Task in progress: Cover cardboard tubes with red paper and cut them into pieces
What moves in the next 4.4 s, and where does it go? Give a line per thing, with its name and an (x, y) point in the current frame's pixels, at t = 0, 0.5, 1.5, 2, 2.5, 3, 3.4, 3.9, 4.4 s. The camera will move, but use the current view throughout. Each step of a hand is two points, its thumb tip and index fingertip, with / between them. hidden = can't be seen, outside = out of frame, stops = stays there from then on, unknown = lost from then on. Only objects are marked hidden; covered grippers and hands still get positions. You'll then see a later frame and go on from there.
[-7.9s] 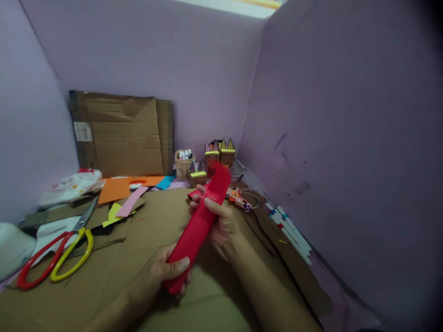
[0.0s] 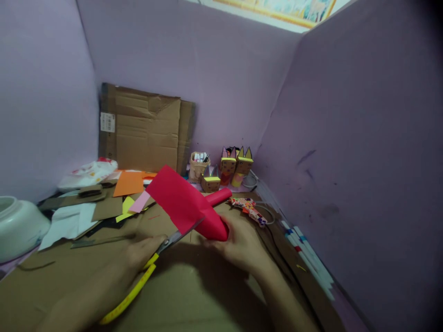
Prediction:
cardboard tube wrapped in red paper: (204, 214) (200, 213) (201, 212) (212, 206) (226, 227) (207, 237) (204, 240) (195, 247) (183, 254)
scissors with red and yellow handles: hidden (153, 254) (152, 257) (156, 253) (149, 245) (142, 237) (137, 232) (133, 233) (133, 233)
right hand: (207, 240)/(209, 225) (215, 235)/(212, 227) (211, 237)/(211, 228) (219, 224)/(223, 216) (227, 208)/(220, 214) (208, 223)/(207, 218) (204, 225)/(204, 221) (197, 234)/(195, 227) (193, 242)/(193, 230)

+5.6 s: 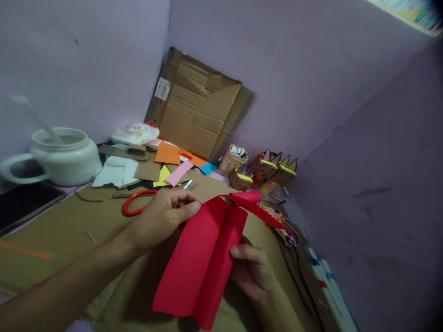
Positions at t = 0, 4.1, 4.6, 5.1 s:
cardboard tube wrapped in red paper: (209, 260) (216, 218) (211, 220) (221, 237)
floral patterned glue gun: (280, 224) (278, 219) (278, 226) (275, 206)
left hand: (208, 206)/(204, 212) (203, 215)/(196, 229) (200, 215)/(194, 217) (204, 233)/(217, 228)
right hand: (230, 253)/(222, 230) (277, 223)/(278, 228) (280, 234)/(284, 237) (221, 237)/(216, 221)

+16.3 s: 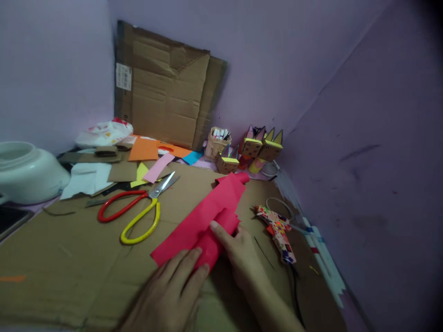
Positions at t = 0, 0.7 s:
left hand: (191, 289)/(206, 269) (196, 292)/(203, 279)
right hand: (213, 219)/(213, 221) (208, 270)/(196, 246)

